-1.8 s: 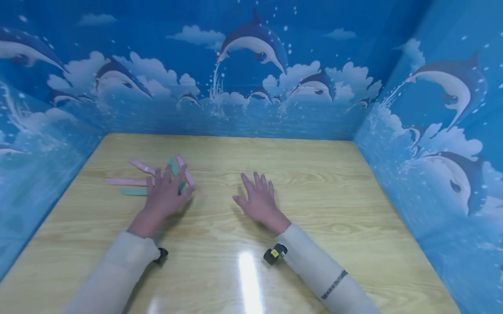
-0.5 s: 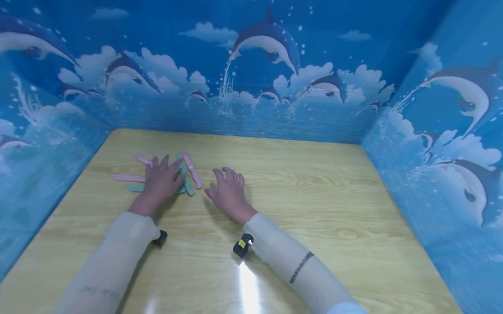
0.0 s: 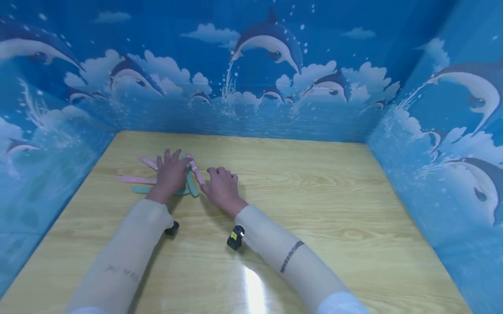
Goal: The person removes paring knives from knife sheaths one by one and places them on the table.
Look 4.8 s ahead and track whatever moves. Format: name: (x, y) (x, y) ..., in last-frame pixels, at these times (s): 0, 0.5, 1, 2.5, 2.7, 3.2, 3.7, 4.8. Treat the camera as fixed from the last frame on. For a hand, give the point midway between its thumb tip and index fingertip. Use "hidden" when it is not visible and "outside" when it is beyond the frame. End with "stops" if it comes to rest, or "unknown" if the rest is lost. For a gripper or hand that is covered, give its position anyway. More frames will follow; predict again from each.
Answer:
pink-handled paring knife: (198, 174) (197, 175) (199, 176) (212, 177) (216, 176) (232, 179) (244, 192) (252, 198)
pink knife sheath: (191, 161) (193, 166) (195, 168) (206, 172) (210, 172) (221, 178) (231, 191) (241, 197)
left hand: (186, 165) (192, 165) (191, 170) (204, 172) (208, 171) (222, 178) (235, 191) (244, 198)
right hand: (203, 178) (200, 180) (200, 182) (217, 186) (226, 186) (248, 185) (262, 196) (258, 201)

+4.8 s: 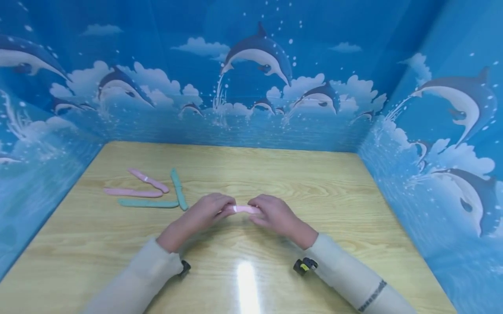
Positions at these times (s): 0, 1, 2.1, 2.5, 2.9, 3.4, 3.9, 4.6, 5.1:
left hand: (234, 209) (231, 205) (228, 207) (225, 203) (225, 206) stops

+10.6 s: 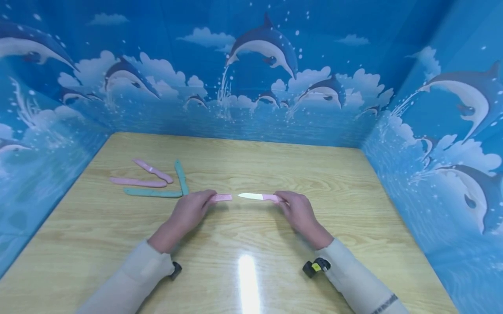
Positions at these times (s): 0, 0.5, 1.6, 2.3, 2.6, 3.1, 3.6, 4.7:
pink-handled paring knife: (265, 197) (266, 197) (268, 196) (268, 196) (274, 192) (280, 188) (280, 190) (288, 177)
pink knife sheath: (221, 198) (222, 200) (222, 198) (223, 202) (223, 202) (226, 202) (229, 202) (259, 190)
left hand: (215, 198) (217, 200) (222, 203) (223, 206) (224, 206) (225, 204) (228, 203) (259, 190)
right hand: (274, 199) (275, 199) (276, 201) (276, 204) (273, 205) (275, 202) (275, 202) (286, 188)

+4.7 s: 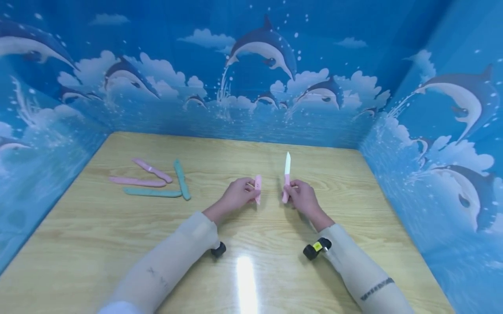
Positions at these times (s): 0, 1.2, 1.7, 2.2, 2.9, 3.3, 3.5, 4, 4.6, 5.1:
pink knife sheath: (258, 189) (278, 186) stops
left hand: (258, 190) (277, 186) (275, 186) (274, 186) (273, 182) (264, 177) (258, 176) (227, 171) (204, 165) (186, 162)
right hand: (285, 187) (288, 184) (286, 186) (284, 186) (283, 184) (274, 185) (267, 185) (244, 185) (218, 189) (199, 195)

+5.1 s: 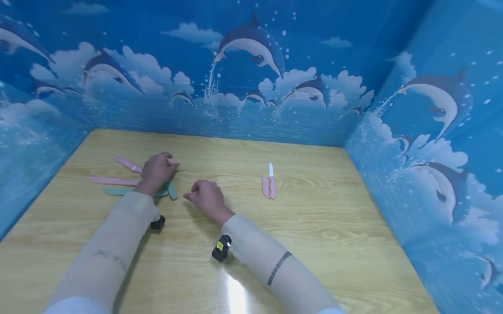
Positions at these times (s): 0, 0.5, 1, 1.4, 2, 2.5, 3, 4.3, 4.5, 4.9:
green sheathed paring knife: (170, 184) (168, 179) (169, 178) (170, 178) (175, 176) (181, 174) (186, 178) (212, 181) (215, 181) (218, 184)
left hand: (172, 161) (163, 162) (165, 163) (166, 163) (169, 160) (175, 159) (178, 155) (199, 174) (201, 177) (203, 182)
right hand: (186, 195) (175, 198) (171, 203) (172, 200) (178, 197) (188, 197) (194, 201) (232, 192) (237, 189) (240, 188)

